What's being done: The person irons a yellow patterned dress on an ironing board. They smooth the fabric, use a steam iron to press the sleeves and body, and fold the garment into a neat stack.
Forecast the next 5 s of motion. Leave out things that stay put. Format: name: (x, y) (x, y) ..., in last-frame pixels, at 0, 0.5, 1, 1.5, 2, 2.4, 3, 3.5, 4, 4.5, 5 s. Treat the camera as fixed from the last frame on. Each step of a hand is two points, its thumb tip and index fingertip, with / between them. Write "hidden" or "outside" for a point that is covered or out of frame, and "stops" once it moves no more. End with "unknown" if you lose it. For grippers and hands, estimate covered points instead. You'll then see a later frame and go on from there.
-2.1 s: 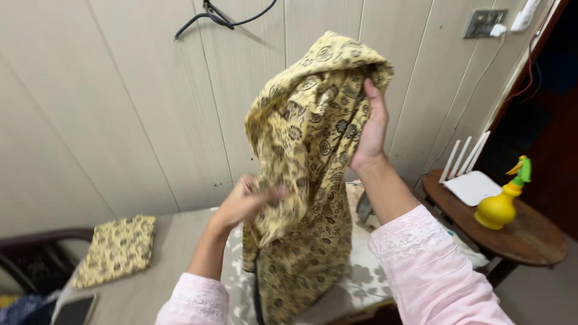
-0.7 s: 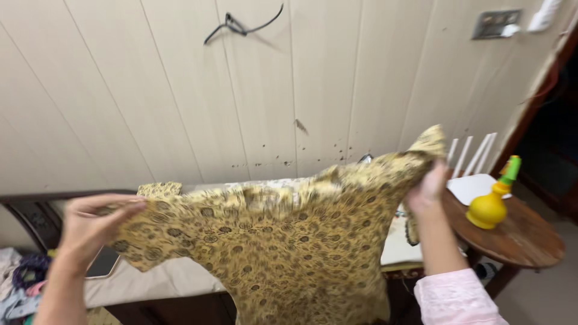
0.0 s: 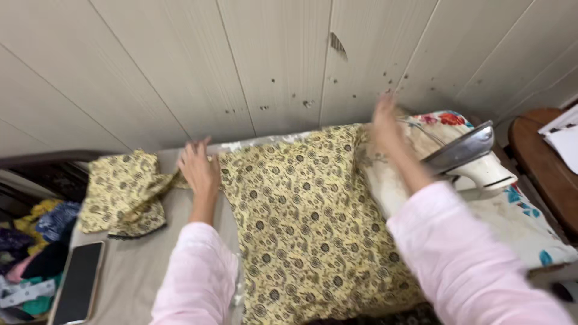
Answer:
yellow patterned dress with black trim: (307, 230) (301, 234) (310, 236) (305, 234) (293, 222) (295, 207) (294, 205) (293, 206) (296, 197) (301, 200) (301, 200)
white and steel steam iron: (465, 162) (465, 162) (465, 162) (465, 162) (465, 162) (465, 162) (465, 162) (465, 162) (465, 162) (424, 142) (342, 175)
left hand: (216, 157)/(203, 141) (237, 243)/(226, 252) (241, 292)/(231, 292) (280, 223)/(267, 203) (274, 171)/(270, 161) (267, 150)/(262, 150) (265, 140)/(261, 143) (264, 142)/(262, 146) (259, 127)/(261, 139) (304, 137)/(309, 123) (319, 117)/(315, 121)
right hand: (370, 129)/(383, 98) (355, 220)/(368, 222) (392, 274)/(400, 267) (302, 243)/(301, 211) (292, 165)/(288, 157) (286, 165)/(287, 170) (299, 138)/(294, 128) (274, 146)/(276, 144) (352, 164)/(367, 159) (426, 159)/(431, 160) (339, 168)/(346, 181)

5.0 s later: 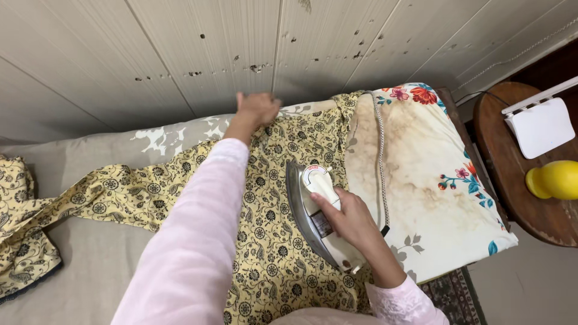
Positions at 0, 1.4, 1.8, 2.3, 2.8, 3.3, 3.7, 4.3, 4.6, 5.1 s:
white and steel steam iron: (323, 215) (307, 161) (282, 156) (262, 156) (255, 159) (292, 167) (274, 136) (238, 127) (236, 121) (290, 165)
left hand: (282, 107)/(276, 110) (211, 146)/(202, 149) (209, 148)/(200, 150) (204, 146)/(200, 147) (202, 147)/(197, 143) (241, 191)/(231, 167) (244, 187)/(239, 182) (214, 167)/(211, 158) (166, 151)/(173, 148) (206, 148)/(199, 149)
right hand: (317, 198)/(324, 207) (288, 140)/(305, 114) (272, 156)/(276, 123) (244, 159)/(252, 126) (236, 159)/(247, 133) (279, 164)/(294, 144) (270, 152)/(272, 125) (264, 151)/(242, 125) (248, 147)/(232, 118) (273, 169)/(297, 139)

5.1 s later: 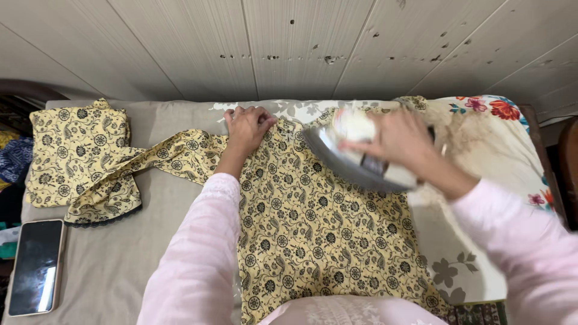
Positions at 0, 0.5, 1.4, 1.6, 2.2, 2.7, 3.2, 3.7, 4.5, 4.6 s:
white and steel steam iron: (361, 152) (315, 223) (257, 177) (263, 240) (361, 293) (387, 138) (378, 267) (409, 162) (500, 175) (513, 185)
left hand: (277, 120)/(268, 120) (258, 117)/(249, 117) (185, 164)/(179, 152) (188, 165)/(185, 157) (280, 189)/(255, 163) (282, 190)/(253, 162) (281, 185)/(253, 157) (280, 186)/(253, 158) (262, 188)/(230, 175) (245, 193)/(207, 192)
right hand: (343, 152)/(370, 128) (307, 202)/(322, 192) (242, 136)/(242, 105) (248, 198)/(243, 161) (346, 242)/(343, 210) (377, 97)/(385, 72) (366, 219)/(378, 187) (383, 127)/(385, 101) (472, 185)/(510, 190) (435, 191)/(464, 199)

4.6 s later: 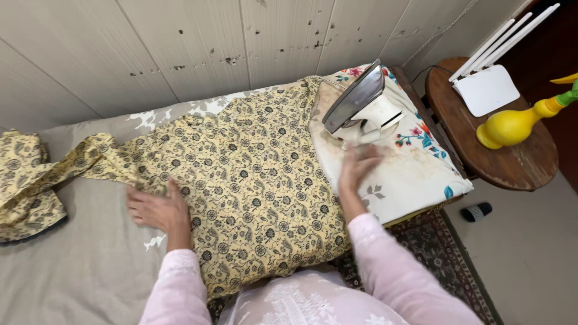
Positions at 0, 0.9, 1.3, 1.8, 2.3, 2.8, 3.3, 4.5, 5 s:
yellow patterned dress with black trim: (248, 194) (192, 122) (215, 143) (238, 182) (230, 181) (237, 186) (239, 197) (222, 198) (222, 198)
white and steel steam iron: (361, 107) (361, 107) (361, 107) (361, 107) (361, 107) (361, 107) (361, 107) (358, 114) (268, 152)
left hand: (177, 177)/(139, 182) outside (56, 38)/(70, 52) (157, 114)/(153, 128) (149, 116)/(130, 116) (135, 254)/(132, 255) (146, 266)/(130, 274) (358, 279)/(353, 256) (309, 249)/(304, 234)

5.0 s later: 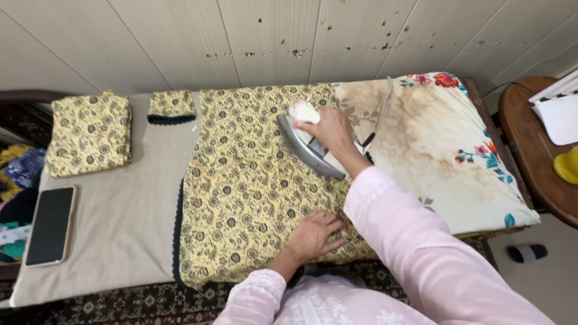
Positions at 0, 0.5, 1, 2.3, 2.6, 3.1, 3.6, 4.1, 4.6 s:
white and steel steam iron: (314, 144) (300, 136) (291, 148) (218, 123) (223, 115) (226, 235) (277, 232) (331, 168) (241, 187)
left hand: (347, 243)/(341, 229) (250, 163)/(230, 150) (188, 177)/(180, 178) (188, 170)/(178, 166) (187, 168)/(178, 162) (189, 170)/(175, 155) (189, 169)/(184, 163) (189, 158)/(181, 164) (191, 153)/(185, 160)
right hand: (296, 126)/(317, 125) (280, 117)/(298, 116) (270, 142)/(286, 123) (192, 95)/(210, 86) (198, 88)/(200, 72) (193, 222)/(186, 191) (254, 226)/(248, 198) (318, 173)/(311, 146) (216, 198)/(208, 170)

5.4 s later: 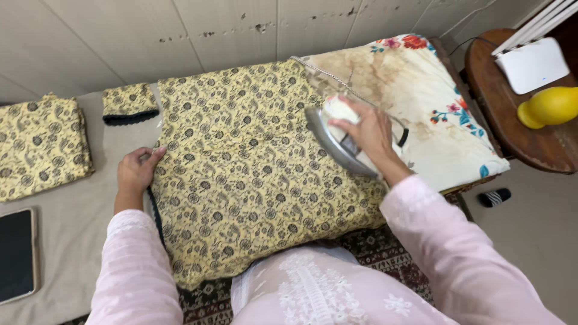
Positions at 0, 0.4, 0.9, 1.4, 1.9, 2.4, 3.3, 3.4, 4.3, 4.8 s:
yellow patterned dress with black trim: (253, 167) (253, 167) (253, 167) (257, 175) (255, 187) (193, 17) (231, 152) stops
white and steel steam iron: (348, 140) (390, 78) (390, 103) (394, 96) (394, 96) (394, 96) (394, 96) (392, 97) (280, 121) (291, 144)
left hand: (164, 151)/(153, 157) (164, 154)/(152, 160) (164, 159)/(135, 160) (175, 188)/(118, 180) (178, 283)/(168, 269) outside (214, 165)/(195, 151) (272, 174)/(255, 162) (290, 208)/(299, 181) (303, 218)/(313, 197)
right hand: (332, 124)/(343, 96) (400, 86)/(437, 79) (404, 108)/(423, 102) (384, 153)/(411, 151) (377, 211)/(384, 178) outside (376, 142)/(403, 132) (386, 125)/(402, 115) (257, 117)/(272, 97) (270, 146)/(281, 124)

